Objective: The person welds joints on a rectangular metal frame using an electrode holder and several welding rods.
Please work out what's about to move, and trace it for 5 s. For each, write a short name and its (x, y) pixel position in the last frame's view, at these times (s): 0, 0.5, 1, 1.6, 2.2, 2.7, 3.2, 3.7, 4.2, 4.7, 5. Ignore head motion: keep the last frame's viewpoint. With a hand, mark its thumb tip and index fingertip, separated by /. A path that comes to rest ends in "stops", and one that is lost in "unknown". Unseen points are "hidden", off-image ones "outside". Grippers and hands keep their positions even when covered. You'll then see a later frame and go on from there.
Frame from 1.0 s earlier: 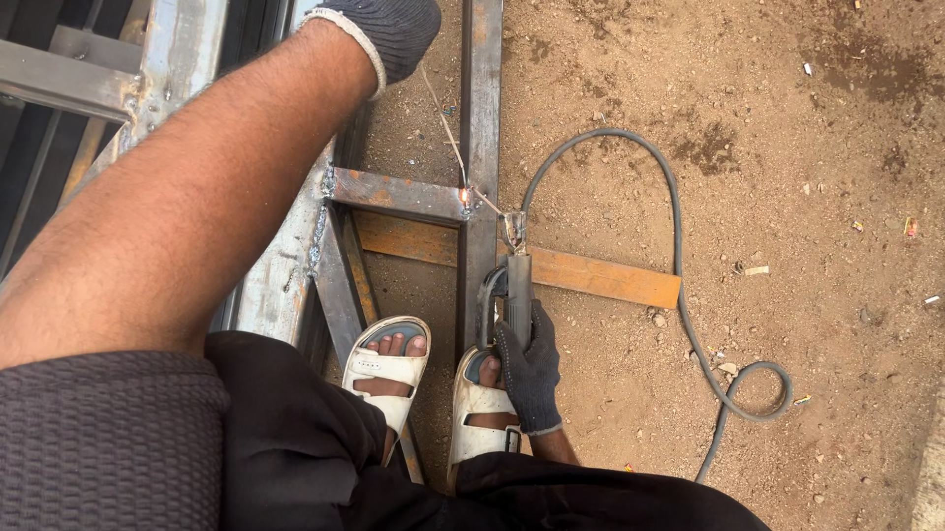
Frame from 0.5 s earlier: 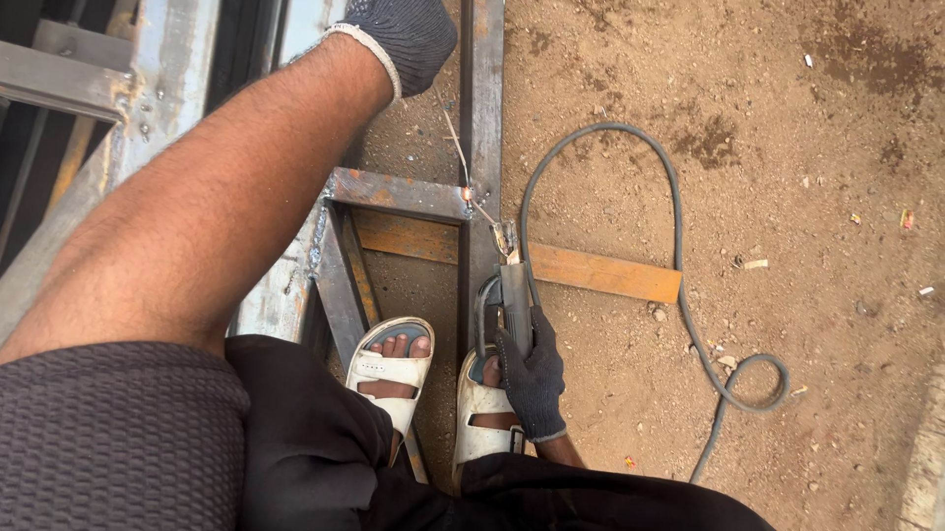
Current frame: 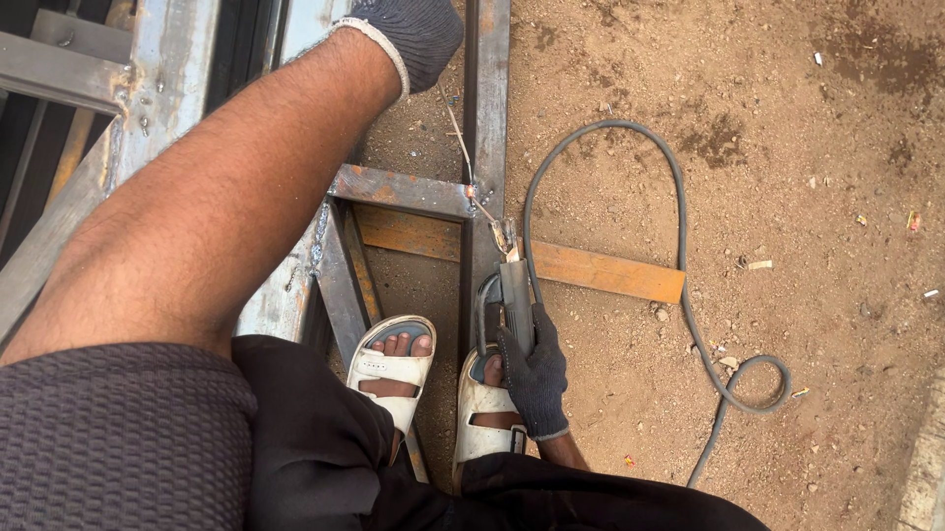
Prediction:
electrode holder with grey handle: (514, 286) (513, 284) (515, 286) (512, 284) (514, 281) (512, 280) (513, 281) (513, 283) (520, 276) (517, 259) (515, 261)
thin welding rod: (459, 139) (458, 137) (457, 135) (456, 128) (457, 129) (456, 124) (455, 126) (453, 121) (459, 131) (462, 137) (454, 121)
short welding electrode stub: (484, 211) (485, 209) (485, 209) (482, 210) (484, 206) (482, 206) (483, 205) (484, 210) (490, 203) (481, 184) (480, 188)
left hand: (421, 57)/(418, 48) (421, 56)/(420, 47) (427, 47)/(427, 38) (426, 45)/(428, 36) (420, 47)/(420, 34) (421, 46)/(423, 33) (417, 43)/(420, 35) (433, 36)/(434, 27) (422, 43)/(424, 31) (431, 46)/(432, 38) (435, 44)/(442, 34)
right hand: (504, 334)/(538, 308) (503, 334)/(537, 307) (505, 335)/(539, 308) (503, 333)/(536, 307) (505, 329)/(538, 303) (503, 330)/(536, 303) (507, 331)/(539, 303) (504, 332)/(538, 306) (509, 322)/(543, 297) (509, 307)/(542, 280) (506, 308)/(541, 282)

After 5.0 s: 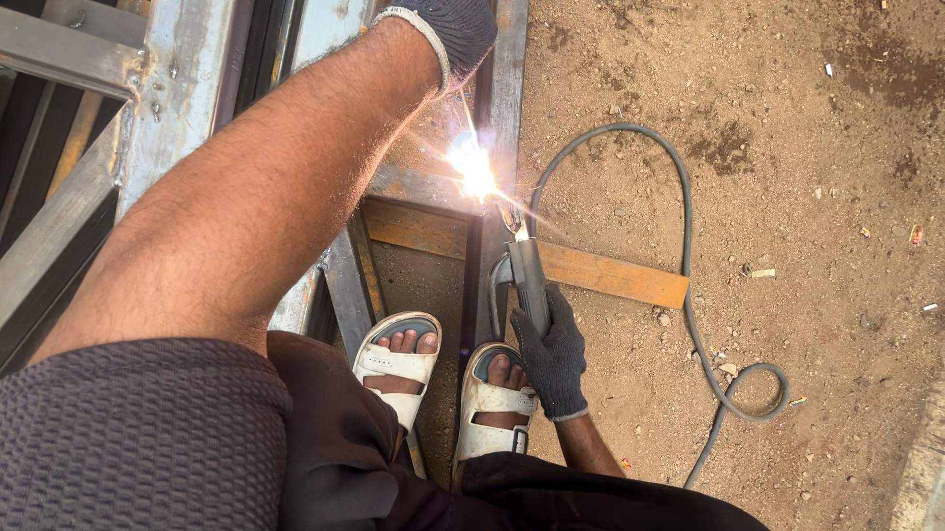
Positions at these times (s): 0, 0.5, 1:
electrode holder with grey handle: (527, 267) (532, 263) (562, 267)
short welding electrode stub: (495, 193) (516, 191) (540, 188)
left hand: (455, 49)/(462, 39) (458, 58)/(458, 44) (413, 67)/(401, 56)
right hand: (517, 314)/(553, 288) (523, 309)/(555, 285) (544, 312)/(571, 292)

